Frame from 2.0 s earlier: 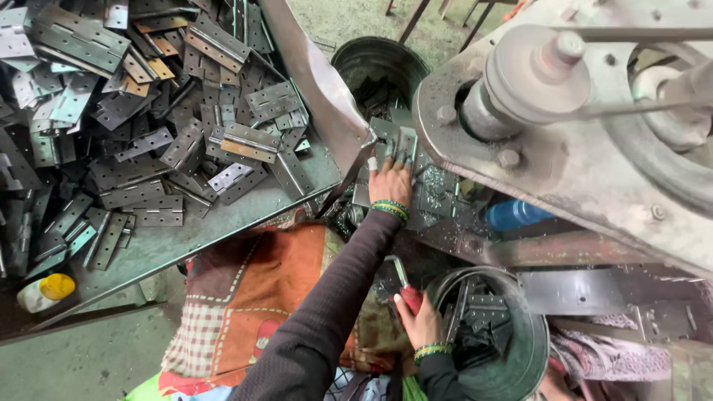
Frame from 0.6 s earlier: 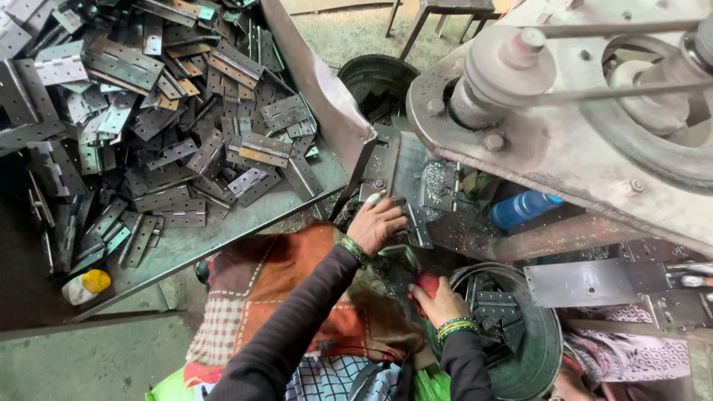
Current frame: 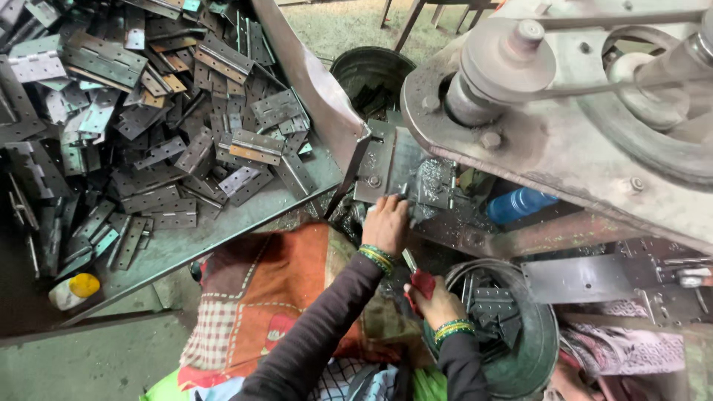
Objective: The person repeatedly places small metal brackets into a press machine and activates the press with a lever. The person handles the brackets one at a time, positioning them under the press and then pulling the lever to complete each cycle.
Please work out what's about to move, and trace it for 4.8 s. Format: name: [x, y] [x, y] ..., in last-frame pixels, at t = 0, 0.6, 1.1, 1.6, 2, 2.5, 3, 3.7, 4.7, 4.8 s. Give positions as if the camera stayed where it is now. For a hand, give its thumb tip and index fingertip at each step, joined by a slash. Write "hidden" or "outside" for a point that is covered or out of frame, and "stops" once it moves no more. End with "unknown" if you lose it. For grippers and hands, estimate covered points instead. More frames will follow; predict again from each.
metal lever with red grip: [417, 275] [399, 271] [404, 285] [406, 282] [404, 276] [397, 283] [399, 287] [401, 282] [406, 290] [405, 291]
steel hinge: [401, 209] [388, 182] [389, 194] [390, 185] [389, 171] [384, 167] [391, 162] hidden hidden hidden
steel hinge with brassy sheen: [256, 147] [256, 147] [256, 147] [256, 147] [256, 147] [256, 147] [256, 147] [256, 147] [402, 202] [404, 211]
left hand: [409, 224]/[406, 208] [389, 192]/[386, 174] [386, 212]/[387, 194] [383, 202]/[387, 186] [380, 195]/[383, 180] [375, 197]/[380, 180] [387, 201]/[391, 183] [289, 208]/[298, 183] [375, 214]/[384, 210] [377, 233]/[387, 226]
right hand: [407, 289]/[433, 290] [390, 281]/[410, 276] [396, 293]/[414, 290] [397, 295]/[416, 289] [398, 291]/[411, 290] [390, 289]/[411, 283] [393, 299]/[408, 295] [396, 298]/[411, 299] [397, 305]/[409, 311] [396, 304]/[412, 306]

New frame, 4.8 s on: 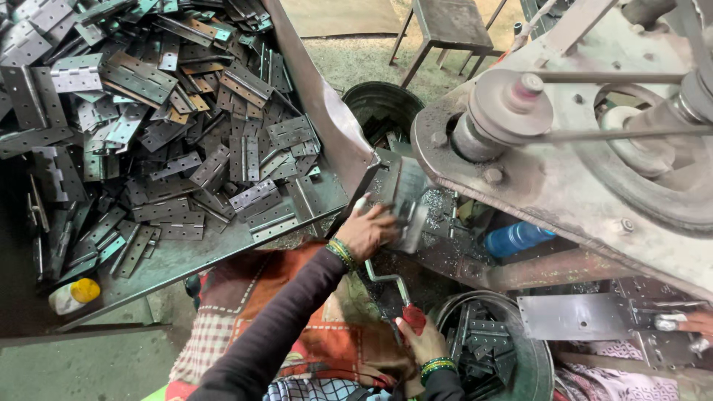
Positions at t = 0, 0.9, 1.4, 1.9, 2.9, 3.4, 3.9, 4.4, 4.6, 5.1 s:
metal lever with red grip: [408, 306] [412, 303] [411, 305] [417, 304] [425, 296] [423, 302] [425, 307] [424, 304] [425, 303] [419, 305]
steel hinge with brassy sheen: [410, 226] [408, 210] [408, 212] [412, 205] [415, 184] [415, 182] [427, 254] [428, 240] [421, 226] [415, 215]
left hand: [386, 244]/[396, 238] [404, 226]/[404, 207] [402, 232]/[405, 217] [405, 224]/[408, 211] [410, 204]/[413, 191] [422, 209]/[415, 187] [414, 263]/[421, 250] [436, 263]/[434, 235] [421, 250]/[417, 219] [422, 237]/[412, 210]
right hand: [399, 319]/[414, 323] [400, 311]/[421, 308] [402, 312]/[420, 308] [409, 313]/[426, 308] [419, 308]/[436, 310] [416, 314]/[430, 318] [419, 319]/[434, 318] [418, 319]/[436, 318] [416, 313]/[435, 312] [408, 314]/[427, 312]

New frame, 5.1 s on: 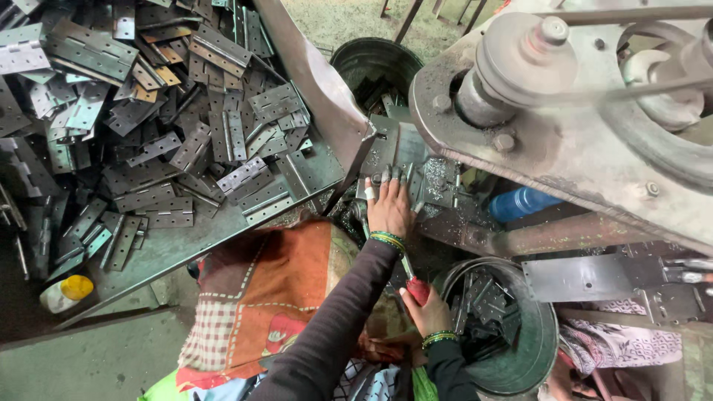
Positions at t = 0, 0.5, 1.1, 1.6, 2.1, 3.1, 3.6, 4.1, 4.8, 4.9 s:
steel hinge with brassy sheen: [405, 187] [403, 186] [405, 176] [405, 163] [407, 153] hidden hidden hidden hidden hidden
dark steel hinge: [295, 175] [295, 175] [295, 175] [295, 175] [295, 175] [295, 175] [289, 173] [395, 199] [390, 202] [395, 198]
left hand: [413, 211]/[401, 183] [397, 212]/[400, 192] [399, 201]/[403, 183] [403, 192]/[402, 171] [403, 187]/[403, 171] [316, 206]/[312, 181] [291, 178]/[275, 170] [401, 201]/[378, 189] [398, 223]/[392, 195] [397, 213]/[396, 193]

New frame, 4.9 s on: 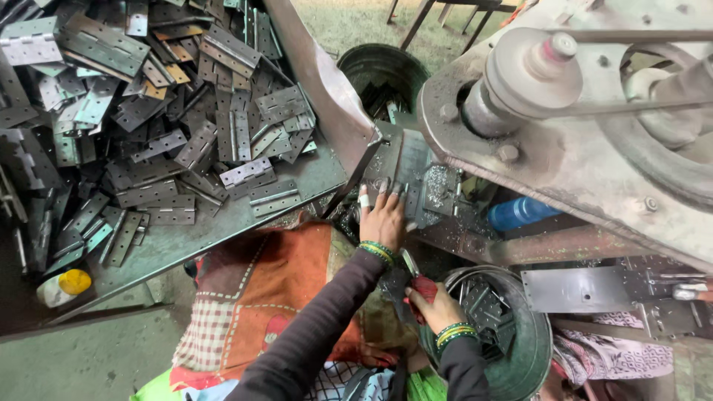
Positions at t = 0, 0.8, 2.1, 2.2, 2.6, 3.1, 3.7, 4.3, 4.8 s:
dark steel hinge: [399, 203] [404, 190] [408, 163] [408, 154] [409, 154] [406, 153] [419, 216] [417, 196] [407, 187]
left hand: [401, 217]/[401, 197] [399, 213]/[400, 195] [405, 184]/[408, 167] [402, 185]/[407, 163] [411, 173]/[415, 151] [413, 173]/[412, 151] [413, 245]/[413, 210] [432, 218]/[422, 202] [417, 214]/[412, 179]

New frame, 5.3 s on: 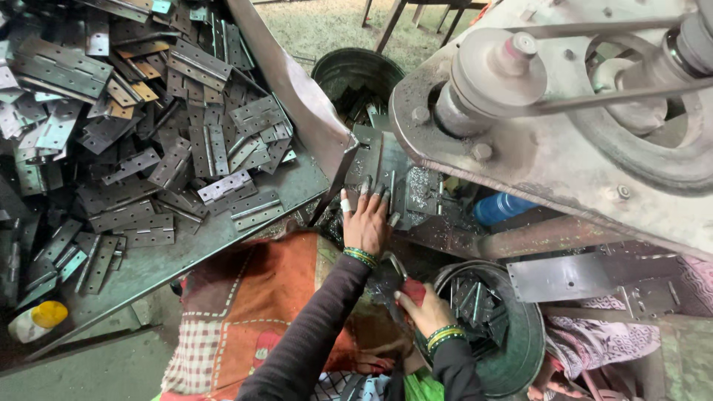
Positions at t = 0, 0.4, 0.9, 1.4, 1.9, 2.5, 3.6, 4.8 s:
dark steel hinge: [385, 192] [385, 193] [388, 182] [387, 184] [389, 172] [389, 163] [389, 161] hidden
left hand: [388, 224]/[385, 196] [383, 219]/[383, 195] [385, 205]/[387, 183] [384, 213]/[387, 194] [385, 197]/[387, 180] [387, 194]/[389, 176] [385, 203]/[386, 186] [315, 226]/[323, 204]

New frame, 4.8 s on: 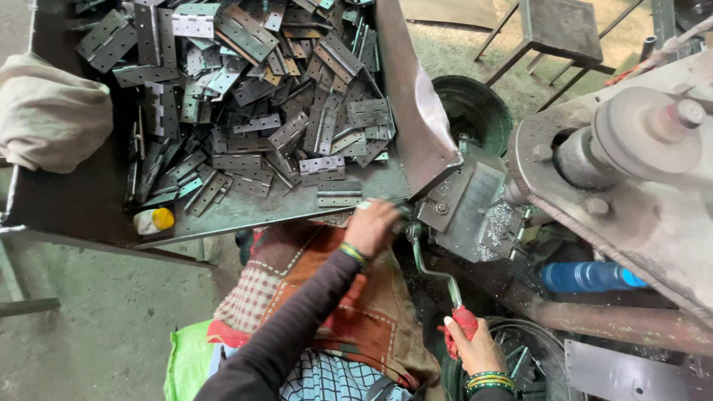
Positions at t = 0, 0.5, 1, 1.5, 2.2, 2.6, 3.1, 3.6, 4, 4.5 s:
metal lever with red grip: [458, 309] [455, 308] [454, 312] [452, 314] [462, 301] [442, 315] [444, 314] [441, 316] [455, 310] [455, 310]
shiny steel hinge: [339, 194] [342, 193] [342, 197] [455, 235] [465, 222] [463, 217] [467, 209] [470, 208] [473, 195] [474, 185]
left hand: [387, 227]/[401, 209] [345, 199]/[350, 175] [341, 190]/[341, 184] [449, 223]/[445, 205] [469, 246]/[465, 209] [466, 238]/[464, 209] [457, 232]/[463, 213] [453, 228]/[463, 212] [465, 219]/[469, 205] [465, 210]/[471, 199]
right hand: [449, 319]/[468, 327] [444, 318]/[466, 328] [443, 324]/[463, 327] [442, 326]/[464, 327] [453, 313]/[475, 317] [432, 321]/[455, 324] [432, 318]/[450, 321] [430, 321]/[447, 322] [446, 323]/[464, 330] [445, 322]/[460, 330]

